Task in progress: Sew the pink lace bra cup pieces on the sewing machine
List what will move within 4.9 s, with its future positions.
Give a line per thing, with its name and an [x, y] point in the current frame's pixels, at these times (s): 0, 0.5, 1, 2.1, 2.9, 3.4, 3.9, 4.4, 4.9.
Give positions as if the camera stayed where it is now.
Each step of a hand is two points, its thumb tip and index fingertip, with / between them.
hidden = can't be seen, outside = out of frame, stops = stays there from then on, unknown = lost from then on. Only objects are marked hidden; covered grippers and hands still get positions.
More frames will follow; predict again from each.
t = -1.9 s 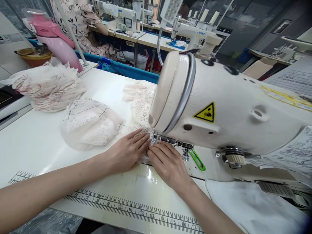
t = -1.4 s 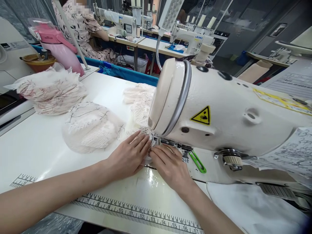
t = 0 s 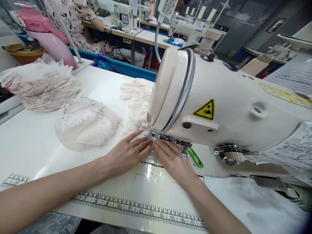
pale pink lace bra cup piece: [146, 142] [145, 142] [143, 141] [142, 144] [143, 143] [143, 139] [141, 136] [139, 135] [139, 133]
left hand: [144, 149]/[151, 147] [142, 147]/[146, 147] [144, 149]/[138, 153] [142, 155]/[152, 143] [144, 156]/[151, 141] [146, 156]/[153, 141] [146, 153]/[152, 148] [143, 149]/[148, 143] [144, 149]/[149, 141]
right hand: [165, 149]/[155, 147] [158, 150]/[151, 149] [148, 158]/[147, 160] [148, 161]/[143, 162] [159, 155]/[152, 158] [162, 150]/[157, 152] [158, 153]/[155, 152] [153, 158]/[150, 152] [154, 153]/[153, 146]

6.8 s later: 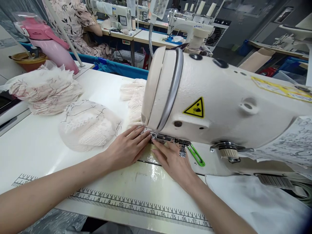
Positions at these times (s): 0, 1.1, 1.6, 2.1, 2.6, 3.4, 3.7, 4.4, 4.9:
pale pink lace bra cup piece: [89, 125] [89, 125] [92, 122] [91, 128] [108, 159] [139, 162] [140, 160] [140, 159] [143, 158]
left hand: [145, 147]/[151, 138] [147, 149]/[151, 136] [98, 128]/[97, 132] [72, 115]/[76, 117] [124, 142]/[121, 142] [152, 159]/[155, 144] [153, 156]/[155, 142] [154, 155]/[156, 141] [150, 168]/[152, 157]
right hand: [156, 149]/[153, 141] [161, 145]/[162, 141] [163, 145]/[166, 143] [164, 144]/[166, 143] [167, 142]/[166, 145] [165, 148]/[156, 143] [164, 148]/[156, 140] [165, 147]/[157, 139] [166, 147]/[157, 139]

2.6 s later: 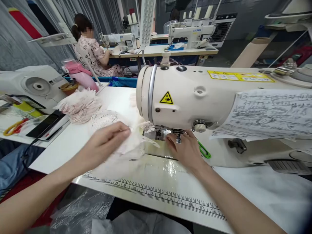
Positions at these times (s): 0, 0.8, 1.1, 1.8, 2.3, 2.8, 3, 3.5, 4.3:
pale pink lace bra cup piece: [122, 148] [147, 154] [148, 153] [148, 152] [149, 150] [146, 144] [149, 144] [150, 142] [152, 142]
left hand: [132, 134]/[131, 136] [157, 151]/[159, 139] [158, 148]/[159, 137] [158, 148]/[160, 137] [155, 156]/[157, 148] [131, 159]/[141, 159] [147, 162]/[146, 156] [150, 146]/[153, 151] [156, 155]/[158, 139]
right hand: [169, 136]/[170, 140] [169, 142]/[161, 138] [168, 143]/[161, 136] [168, 142]/[162, 135] [170, 142]/[162, 135] [169, 148]/[161, 145] [165, 148]/[161, 149] [162, 149]/[158, 150] [165, 146]/[157, 147]

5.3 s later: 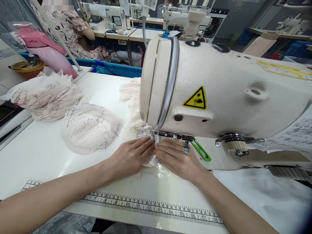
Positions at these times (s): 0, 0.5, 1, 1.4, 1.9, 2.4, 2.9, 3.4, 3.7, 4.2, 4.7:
pale pink lace bra cup piece: [149, 147] [146, 143] [146, 140] [147, 139] [147, 138] [146, 139] [146, 139] [145, 138] stops
left hand: [150, 158]/[155, 146] [139, 151]/[151, 142] [143, 152]/[151, 139] [147, 153]/[153, 140] [149, 151]/[155, 139] [150, 150]/[152, 145] [147, 148]/[152, 145] [144, 150]/[152, 140] [145, 150]/[153, 139] [148, 151]/[153, 139] [151, 151]/[157, 139]
right hand: [162, 152]/[156, 153] [157, 152]/[151, 152] [161, 148]/[153, 147] [164, 148]/[156, 146] [164, 145]/[158, 143] [166, 145]/[156, 143] [156, 148]/[151, 147] [157, 148]/[150, 150] [158, 148]/[151, 149] [160, 147]/[153, 147] [166, 145]/[158, 141]

